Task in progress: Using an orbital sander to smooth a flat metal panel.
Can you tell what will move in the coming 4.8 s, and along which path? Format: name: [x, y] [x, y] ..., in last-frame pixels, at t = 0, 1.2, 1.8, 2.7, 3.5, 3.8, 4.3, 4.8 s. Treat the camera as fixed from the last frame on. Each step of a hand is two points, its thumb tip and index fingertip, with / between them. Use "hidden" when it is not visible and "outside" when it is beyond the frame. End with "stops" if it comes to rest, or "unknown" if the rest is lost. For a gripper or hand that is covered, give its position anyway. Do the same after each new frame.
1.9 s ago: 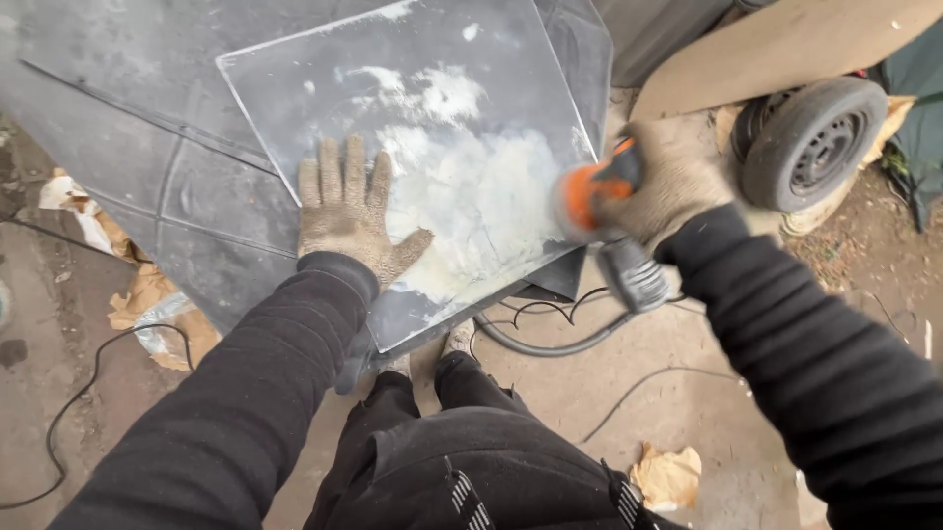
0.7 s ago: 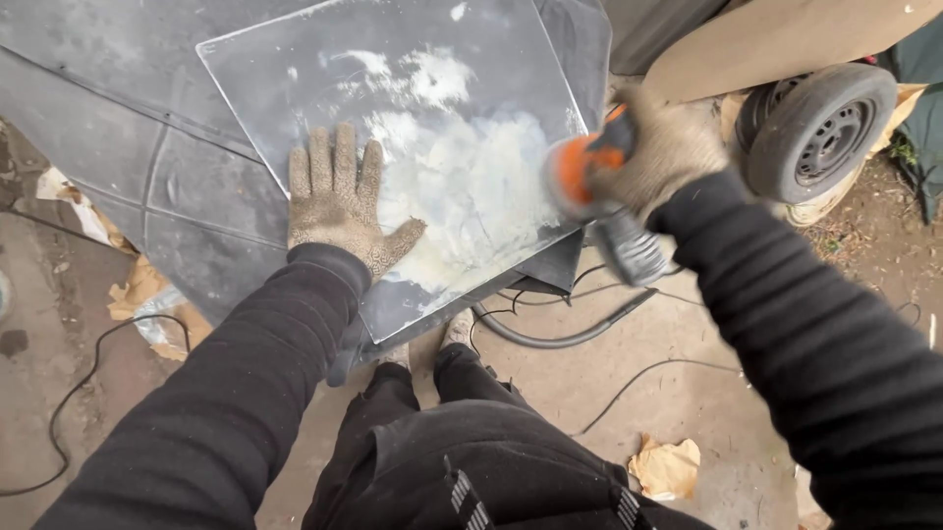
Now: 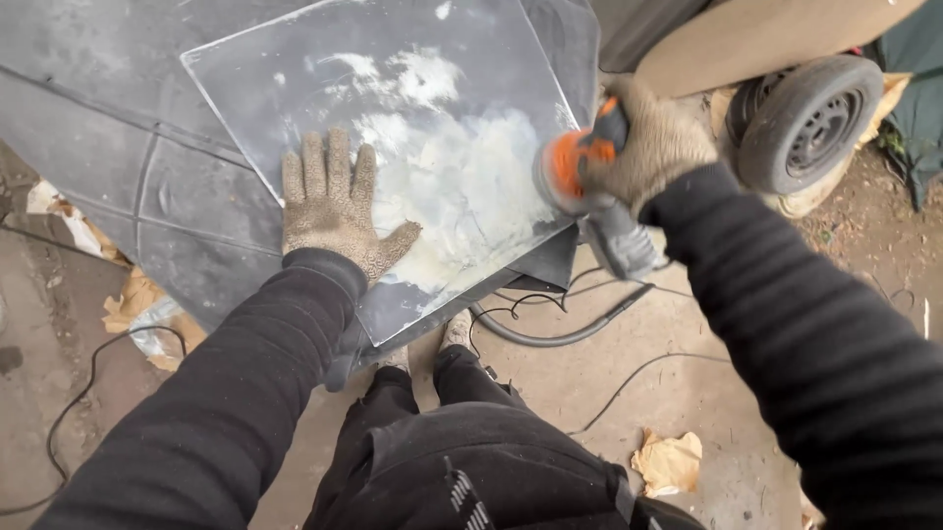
orange and black orbital sander: [584, 166] [627, 175] [617, 174] [615, 173] [604, 175] [542, 200] [584, 195] [578, 209]
left hand: [415, 224]/[365, 141] [424, 221]/[375, 141] [429, 227]/[378, 141] [426, 236]/[384, 148] stops
right hand: [583, 167]/[616, 95] [635, 163]/[655, 108] [613, 165]/[636, 99] [610, 179]/[623, 102] [599, 177]/[611, 112] [544, 196]/[555, 148] [597, 189]/[599, 141] [585, 201]/[605, 147]

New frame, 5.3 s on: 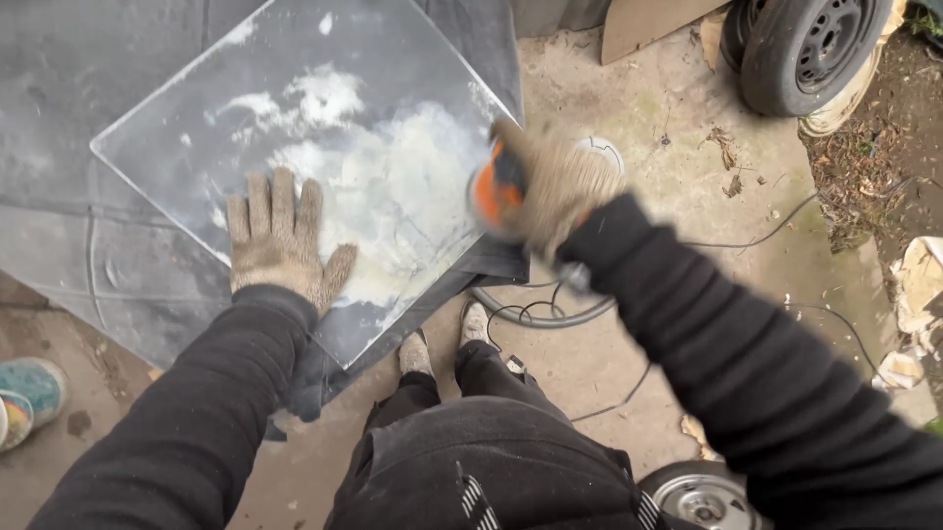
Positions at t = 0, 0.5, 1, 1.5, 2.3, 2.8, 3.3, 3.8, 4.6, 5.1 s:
orange and black orbital sander: [504, 191] [548, 154] [567, 155] [544, 162] [507, 224] [495, 219] [520, 141] [488, 197] [489, 223] [508, 122]
right hand: [516, 213]/[504, 132] [555, 175]/[552, 101] [572, 174]/[569, 88] [549, 177]/[553, 100] [518, 230]/[528, 168] [500, 214]/[505, 153] [542, 164]/[517, 76] [488, 190]/[511, 131] [499, 234]/[504, 169] [519, 140]/[503, 57]

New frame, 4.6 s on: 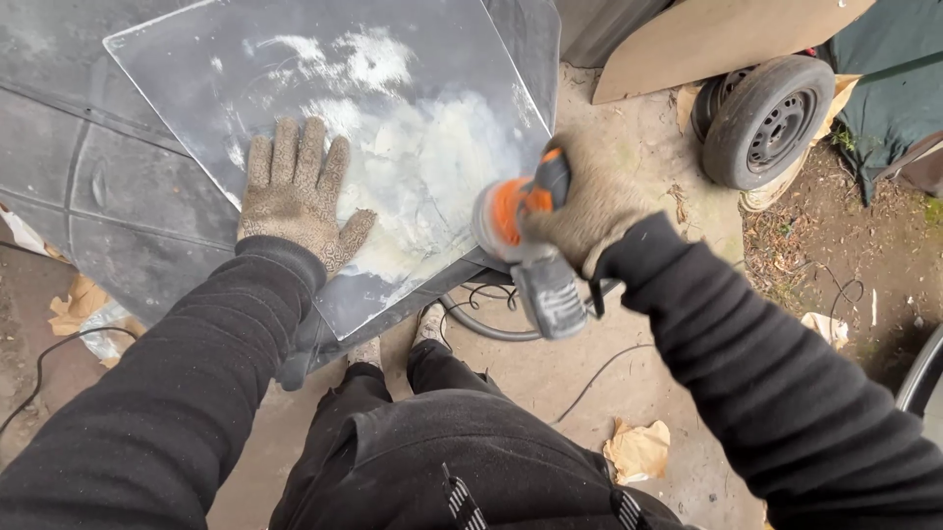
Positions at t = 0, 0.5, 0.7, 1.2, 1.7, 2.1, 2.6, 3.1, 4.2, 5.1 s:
orange and black orbital sander: [525, 209] [563, 116] [540, 131] [575, 157] [587, 150] [577, 157] [575, 152] [558, 152] [475, 129] [517, 181]
left hand: [370, 209]/[338, 133] [372, 206]/[339, 128] [371, 206]/[337, 127] [369, 206]/[336, 128] [368, 203]/[335, 126] [367, 204]/[332, 124] [365, 206]/[329, 128] [364, 206]/[329, 128] [367, 204]/[330, 130] [513, 210]/[531, 95]
right hand: [534, 221]/[550, 160] [570, 135]/[575, 53] [557, 154]/[550, 71] [601, 187]/[583, 110] [606, 181]/[593, 102] [600, 184]/[579, 109] [595, 186]/[574, 106] [568, 175]/[567, 90] [487, 113]/[501, 38] [444, 342]/[443, 289]

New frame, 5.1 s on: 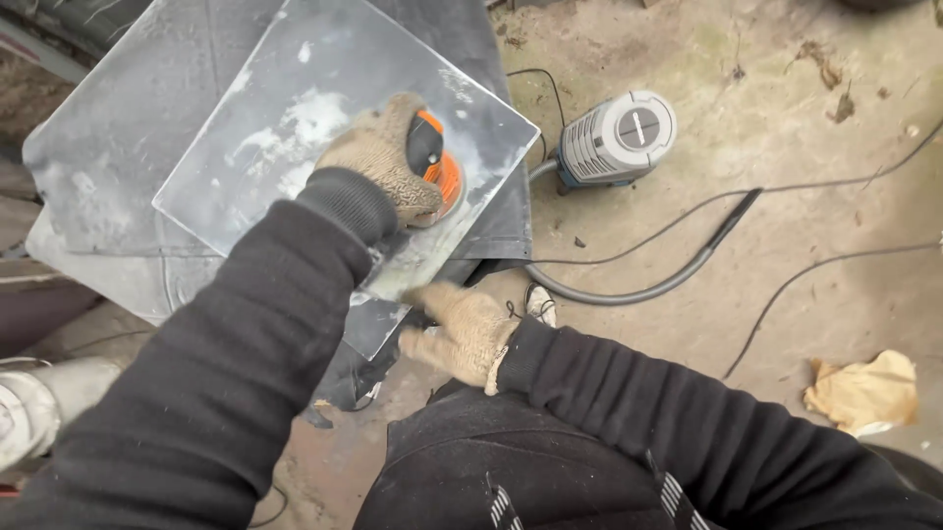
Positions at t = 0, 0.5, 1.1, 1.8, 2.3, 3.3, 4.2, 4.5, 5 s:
orange and black orbital sander: [427, 177] [485, 195] [484, 206] [510, 170] [497, 187] [464, 209] [425, 178] [444, 174] [425, 179]
left hand: [429, 206]/[407, 95] [498, 233]/[481, 134] [489, 242]/[483, 129] [513, 207]/[505, 108] [499, 225]/[481, 132] [467, 249]/[446, 154] [432, 207]/[406, 129] [448, 212]/[425, 121] [431, 216]/[402, 130]
right hand: [404, 342]/[412, 294] [605, 348]/[602, 332] [653, 383]/[651, 384] [650, 391]/[652, 394] [654, 378]/[657, 381] [660, 368]/[665, 373] [667, 370]/[673, 377] [667, 366]/[673, 372] [673, 371]/[678, 375]

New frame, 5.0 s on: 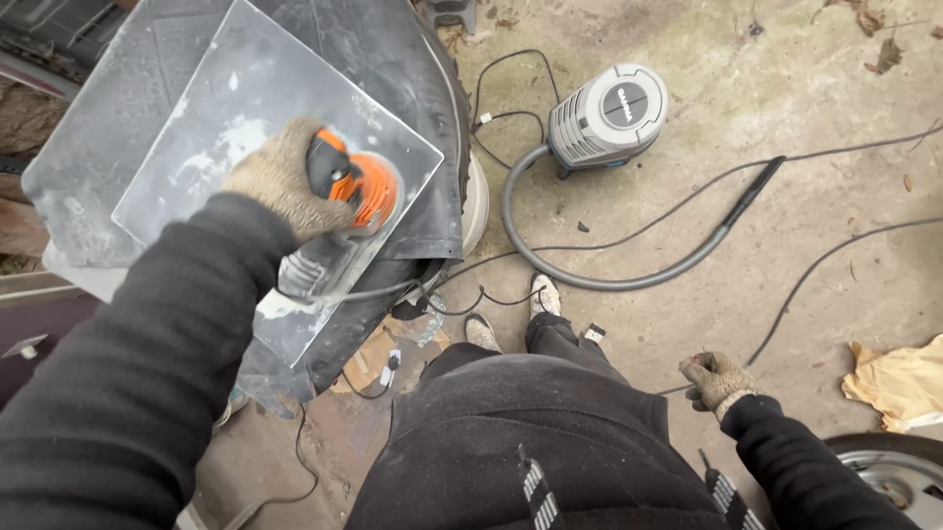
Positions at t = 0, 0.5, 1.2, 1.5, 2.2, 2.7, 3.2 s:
orange and black orbital sander: [349, 185] [352, 187] [324, 122] [307, 128] [307, 178] [307, 171] [327, 183]
gray metal panel with white filler patches: [277, 180] [277, 180] [277, 180] [277, 180] [277, 180] [277, 180] [309, 200]
left hand: [356, 224]/[322, 136] [323, 146]/[286, 148] [284, 264]/[239, 232] [292, 273]/[242, 231] [294, 262]/[243, 220] [274, 299]/[223, 315] [348, 333]/[354, 340]
right hand: [680, 360]/[690, 364] [580, 252]/[604, 226] [307, 118]/[279, 57] [295, 133]/[271, 67] [322, 194]/[273, 127] [314, 174]/[262, 121] [316, 180]/[265, 130]

